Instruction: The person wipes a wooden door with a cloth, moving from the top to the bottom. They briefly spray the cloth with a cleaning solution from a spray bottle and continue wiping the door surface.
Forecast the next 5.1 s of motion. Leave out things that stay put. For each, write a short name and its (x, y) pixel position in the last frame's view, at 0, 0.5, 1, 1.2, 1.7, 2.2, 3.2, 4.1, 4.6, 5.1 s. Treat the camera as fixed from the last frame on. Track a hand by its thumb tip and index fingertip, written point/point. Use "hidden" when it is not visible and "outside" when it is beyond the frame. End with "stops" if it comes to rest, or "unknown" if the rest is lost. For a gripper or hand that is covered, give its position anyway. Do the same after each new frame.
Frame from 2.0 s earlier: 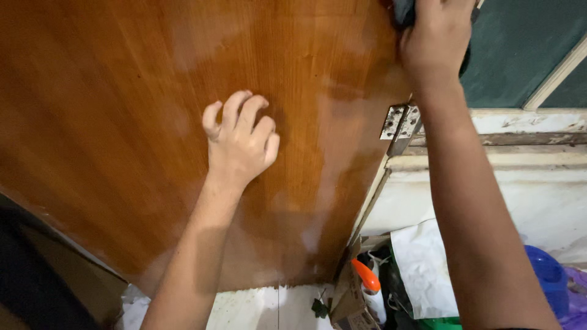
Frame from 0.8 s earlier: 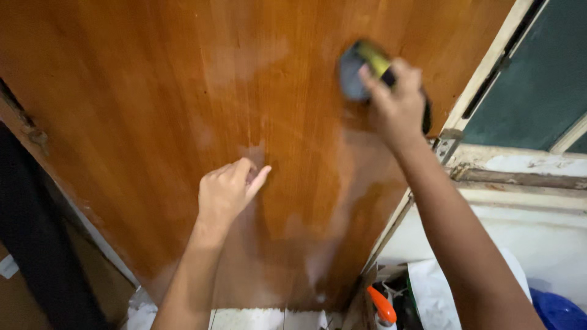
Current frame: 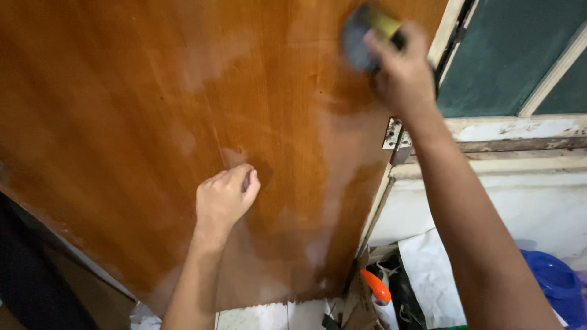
gray and yellow cloth: (369, 39) (358, 142) (433, 34) (406, 93) (433, 16) (370, 117) (303, 162) (312, 24) (226, 181) (217, 58)
left hand: (253, 171)/(250, 170) (278, 173)/(267, 175) (270, 163)/(262, 155) (275, 159)/(268, 150) (271, 165)/(264, 155) (285, 169)/(276, 160) (244, 199)/(222, 165) (241, 217)/(219, 199) (184, 210)/(161, 190) (134, 216)/(111, 198)
right hand: (380, 70)/(365, 49) (377, 148)/(358, 142) (447, 60)/(439, 42) (424, 102)/(420, 101) (458, 25)/(452, 18) (385, 123)/(375, 116) (319, 166)/(318, 167) (319, 55)/(309, 22) (244, 184)/(246, 182) (241, 81)/(229, 71)

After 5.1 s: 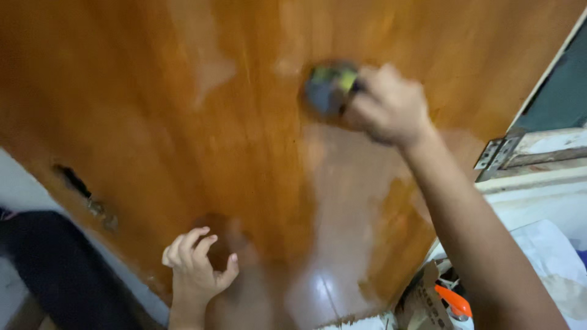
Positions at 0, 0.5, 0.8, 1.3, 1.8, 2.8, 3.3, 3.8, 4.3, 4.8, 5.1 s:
gray and yellow cloth: (332, 88) (302, 176) (306, 215) (302, 123) (257, 190) (227, 199) (211, 246) (181, 149) (171, 235) (105, 141) (113, 172)
left hand: (234, 251)/(212, 236) (250, 231)/(239, 221) (241, 226)/(231, 218) (193, 236)/(180, 230) (153, 246)/(136, 241) (143, 235)/(132, 229) (124, 230)/(110, 224) (134, 216)/(130, 222) (123, 226)/(120, 225) (111, 234)/(107, 231) (106, 234)/(102, 230)
right hand: (354, 108)/(348, 100) (326, 181)/(328, 181) (325, 213)/(323, 212) (313, 137)/(307, 132) (279, 191)/(279, 187) (253, 204)/(250, 200) (235, 244)/(229, 244) (201, 159)/(191, 155) (198, 233)/(195, 232) (142, 160)/(108, 146) (151, 175)/(118, 167)

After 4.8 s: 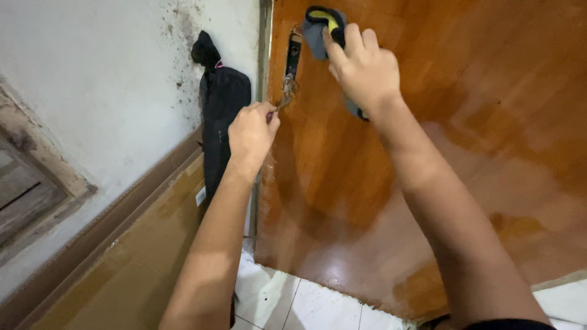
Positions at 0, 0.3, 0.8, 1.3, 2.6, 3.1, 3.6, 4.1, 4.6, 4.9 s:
gray and yellow cloth: (324, 33) (309, 63) (311, 60) (328, 134) (332, 66) (328, 92) (312, 128) (279, 131) (282, 159) (280, 134)
left hand: (276, 114)/(273, 110) (273, 111)/(271, 108) (275, 117)/(274, 110) (264, 127)/(261, 121) (250, 126)/(247, 103) (260, 140)/(253, 122) (271, 150)/(261, 136) (258, 160)/(249, 151) (248, 159)/(238, 150) (247, 161)/(238, 152)
right hand: (335, 63)/(326, 37) (331, 81)/(317, 60) (330, 84)/(317, 64) (351, 141)/(339, 137) (336, 94)/(331, 69) (329, 118)/(326, 93) (329, 143)/(320, 138) (295, 145)/(286, 137) (300, 168)/(293, 162) (297, 152)/(288, 142)

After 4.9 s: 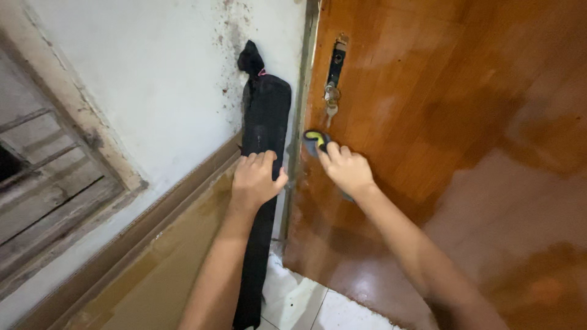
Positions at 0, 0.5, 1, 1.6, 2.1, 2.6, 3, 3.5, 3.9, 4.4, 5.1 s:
gray and yellow cloth: (316, 143) (382, 119) (338, 189) (417, 118) (387, 193) (500, 127) (411, 213) (574, 126) (436, 207) (579, 136) (443, 210)
left hand: (282, 169)/(274, 160) (287, 176)/(277, 170) (305, 182)/(296, 175) (316, 171)/(308, 164) (331, 173)/(323, 166) (362, 160)/(349, 164) (365, 176)/(354, 171) (374, 180)/(364, 173) (374, 185)/(365, 179) (365, 188)/(356, 184) (356, 193)/(348, 190)
right hand: (333, 162)/(324, 151) (394, 139)/(388, 131) (356, 202)/(354, 198) (422, 138)/(418, 128) (408, 209)/(406, 206) (496, 152)/(500, 128) (435, 228)/(430, 222) (559, 153)/(567, 132) (458, 227)/(441, 208) (556, 168)/(569, 139) (471, 235)/(461, 224)

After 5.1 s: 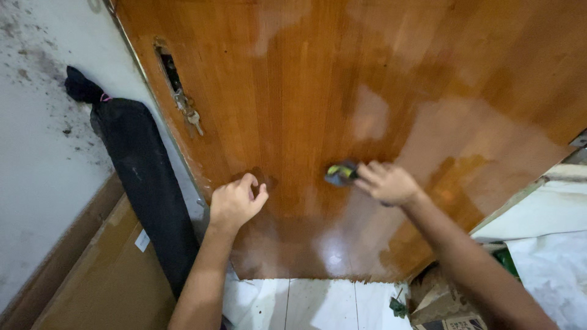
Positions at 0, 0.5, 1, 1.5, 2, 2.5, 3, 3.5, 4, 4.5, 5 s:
gray and yellow cloth: (342, 173) (365, 126) (345, 148) (341, 115) (330, 96) (315, 158) (385, 16) (300, 86) (284, 44) (260, 131) (206, 72)
left hand: (263, 187)/(255, 187) (279, 180)/(269, 181) (292, 173)/(283, 173) (288, 171)/(279, 172) (270, 153)/(258, 156) (258, 166)/(250, 169) (243, 163)/(232, 166) (234, 165)/(223, 168) (214, 164)/(202, 168) (204, 165)/(191, 169) (161, 149)/(152, 156)
right hand: (369, 186)/(359, 179) (376, 142)/(367, 131) (367, 159)/(358, 152) (358, 135)/(348, 122) (361, 108)/(346, 103) (336, 164)/(330, 162) (397, 34)/(384, 21) (323, 102)/(314, 99) (303, 68)/(283, 51) (286, 130)/(278, 128) (239, 79)/(215, 66)

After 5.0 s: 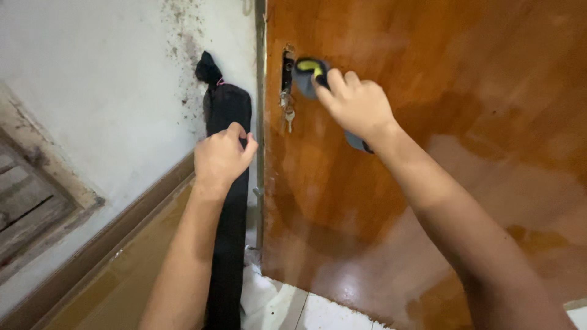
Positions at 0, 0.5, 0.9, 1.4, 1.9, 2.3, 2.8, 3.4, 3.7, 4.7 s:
gray and yellow cloth: (312, 78) (297, 74) (291, 35) (269, 50) (262, 70) (270, 76) (299, 49) (300, 152) (278, 148) (344, 180)
left hand: (251, 133)/(241, 137) (241, 137)/(232, 142) (243, 140)/(235, 145) (235, 142)/(227, 148) (234, 142)/(227, 149) (229, 137)/(222, 146) (227, 128)/(219, 138) (227, 139)/(221, 148) (219, 148)/(213, 156) (254, 182)/(246, 186)
right hand: (338, 90)/(321, 74) (322, 88)/(306, 75) (313, 56)/(294, 31) (292, 63)/(275, 46) (284, 78)/(277, 73) (295, 79)/(285, 74) (315, 76)/(301, 47) (320, 160)/(307, 149) (297, 158)/(284, 144) (369, 194)/(347, 172)

